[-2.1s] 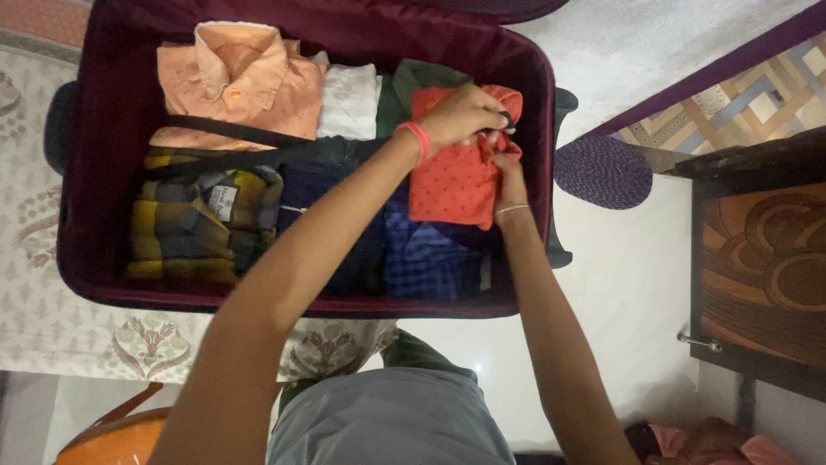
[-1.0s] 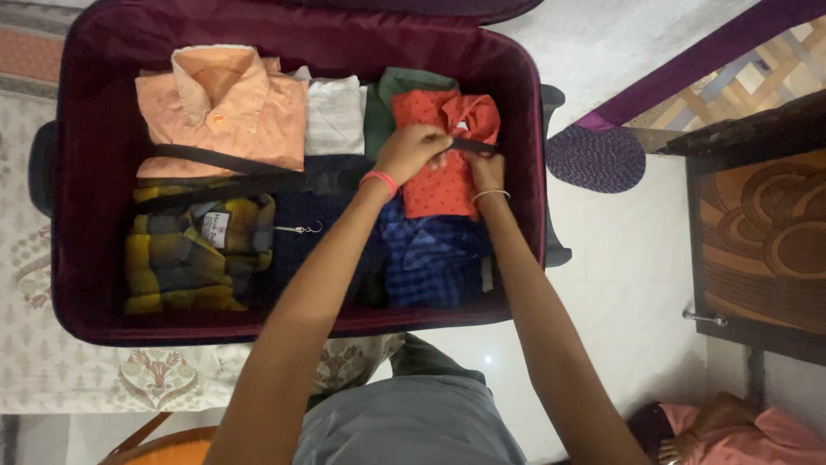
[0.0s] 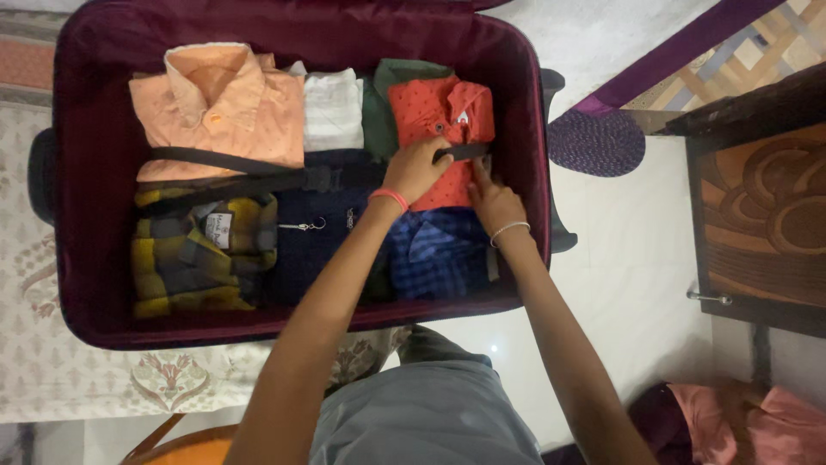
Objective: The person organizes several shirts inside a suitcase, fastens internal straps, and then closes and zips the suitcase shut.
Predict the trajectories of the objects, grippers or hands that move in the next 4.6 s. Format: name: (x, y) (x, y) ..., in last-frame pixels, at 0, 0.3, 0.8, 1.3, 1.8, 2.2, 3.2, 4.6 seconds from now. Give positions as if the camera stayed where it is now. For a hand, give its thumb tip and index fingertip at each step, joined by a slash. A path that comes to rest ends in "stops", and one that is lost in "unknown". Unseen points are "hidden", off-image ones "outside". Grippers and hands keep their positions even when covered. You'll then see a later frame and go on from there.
left hand: (452, 158)/(449, 152) (465, 164)/(466, 161) (440, 109)/(444, 76) (399, 85)/(396, 75) (396, 84)/(392, 72) (378, 179)/(370, 156) (424, 216)/(386, 196) (391, 191)/(402, 189)
right hand: (470, 185)/(476, 158) (483, 155)/(474, 136) (484, 131)/(484, 122) (447, 77)/(437, 55) (449, 90)/(458, 69) (394, 126)/(400, 95) (399, 206)/(411, 147) (457, 200)/(449, 178)

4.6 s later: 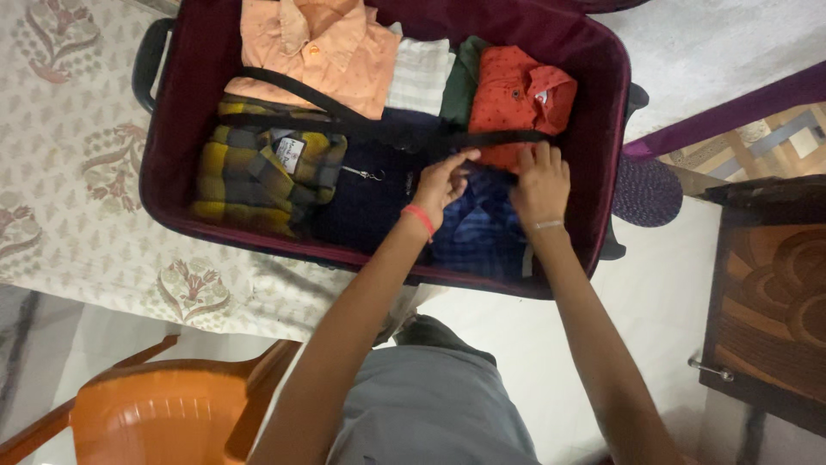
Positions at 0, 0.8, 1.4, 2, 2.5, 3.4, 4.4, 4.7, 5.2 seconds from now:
black buckled luggage straps: (403, 137) (378, 136) (361, 147) (380, 154) (390, 136) (410, 132) (359, 137) stops
left hand: (461, 158)/(470, 160) (258, 123)/(264, 111) (277, 149)/(262, 153) (266, 149)/(259, 149) (432, 181)/(436, 176) (511, 206)/(509, 184) (383, 142)/(374, 98) (393, 140)/(374, 97) (318, 92)/(292, 51)
right hand: (523, 178)/(523, 155) (393, 156)/(386, 142) (379, 164)/(370, 144) (436, 170)/(434, 155) (479, 163)/(482, 158) (520, 171)/(520, 173) (443, 128)/(447, 108) (397, 109)/(427, 70) (348, 96)/(357, 56)

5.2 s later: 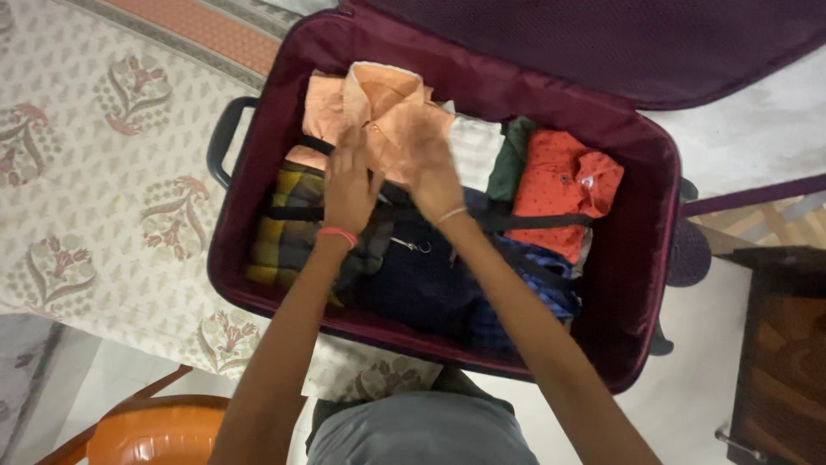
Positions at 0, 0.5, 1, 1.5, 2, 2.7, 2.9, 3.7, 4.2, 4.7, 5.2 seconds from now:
yellow and grey plaid shirt: (303, 236) (303, 236) (303, 236) (303, 236) (292, 233) (312, 221) (291, 246) (310, 262) stops
left hand: (382, 169)/(361, 131) (353, 178)/(304, 152) (362, 210)/(336, 159) (345, 240)/(361, 231) (339, 252)/(347, 236) (289, 238)/(285, 233) (303, 226)/(295, 222) (408, 284)/(411, 277) (417, 302)/(403, 291) (430, 288)/(423, 281) (467, 200)/(474, 182)
right hand: (404, 168)/(416, 132) (380, 170)/(409, 128) (377, 253)/(374, 198) (379, 275)/(366, 235) (348, 269)/(364, 285) (347, 270)/(361, 269) (345, 244)/(357, 241) (442, 285)/(450, 277) (443, 300)/(445, 302) (436, 295)/(436, 296) (484, 193)/(472, 183)

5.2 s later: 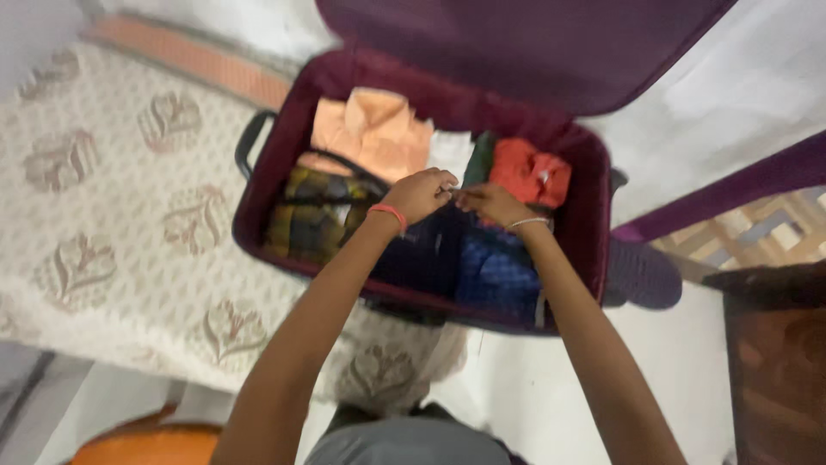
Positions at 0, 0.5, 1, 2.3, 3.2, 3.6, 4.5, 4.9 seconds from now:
blue suitcase with maroon lining: (426, 187) (426, 187) (426, 187) (464, 88) (456, 102) (461, 99) (445, 120) (432, 127)
left hand: (448, 195)/(453, 183) (478, 98)/(486, 76) outside outside outside outside (477, 0)/outside (433, 87)/(465, 49)
right hand: (462, 199)/(454, 196) (496, 113)/(490, 104) outside outside outside outside (556, 5)/outside (518, 112)/(515, 97)

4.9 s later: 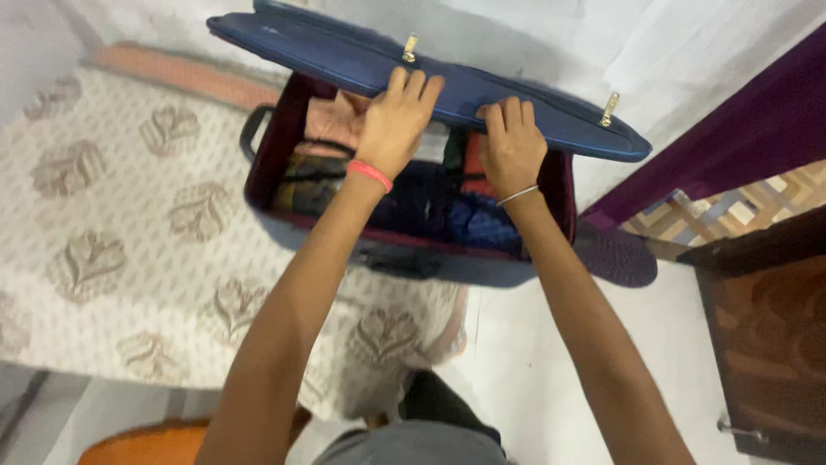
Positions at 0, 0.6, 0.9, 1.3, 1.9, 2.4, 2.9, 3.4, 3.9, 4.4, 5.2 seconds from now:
left hand: (411, 114)/(437, 79) (403, 213)/(412, 200) (399, 231)/(411, 215) (407, 229)/(412, 202) (428, 169)/(430, 162) (495, 129)/(497, 127) (530, 126)/(531, 105) (521, 124)/(510, 106) (558, 149)/(533, 101) (556, 144)/(536, 105) (557, 149)/(547, 120)
right hand: (489, 130)/(484, 116) (457, 227)/(451, 221) (454, 242)/(447, 232) (436, 223)/(449, 216) (473, 155)/(482, 159) (563, 118)/(558, 114) (528, 114)/(520, 119) (508, 117)/(499, 120) (518, 115)/(511, 114) (526, 108)/(521, 103) (518, 125)/(509, 116)

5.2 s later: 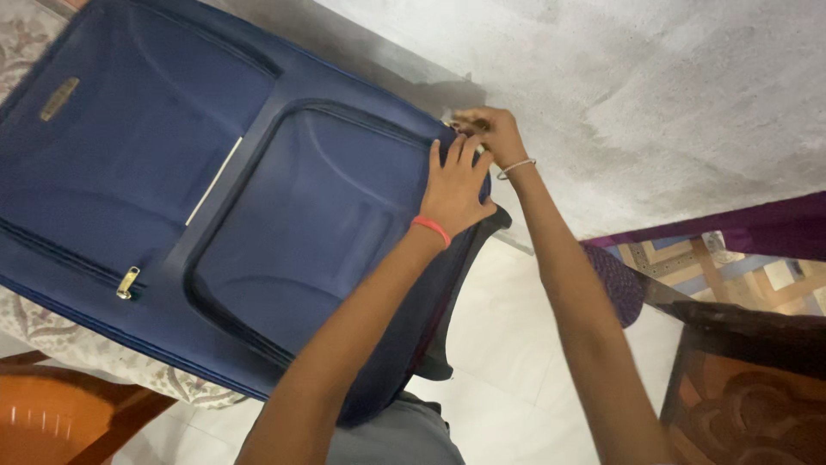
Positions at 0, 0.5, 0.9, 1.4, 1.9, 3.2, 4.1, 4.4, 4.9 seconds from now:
left hand: (490, 203)/(487, 157) (493, 208)/(493, 168) (493, 199)/(493, 175) (493, 195)/(492, 170) (492, 192)/(489, 167) (501, 149)/(487, 124) (491, 203)/(493, 150) (471, 214)/(497, 153) (479, 189)/(488, 157)
right hand: (465, 133)/(455, 117) (459, 117)/(452, 108) (462, 129)/(451, 124) (465, 115)/(455, 111) (479, 115)/(472, 121) (525, 130)/(512, 135) (518, 150)/(503, 140) (511, 151)/(505, 140) (510, 175)/(505, 168)

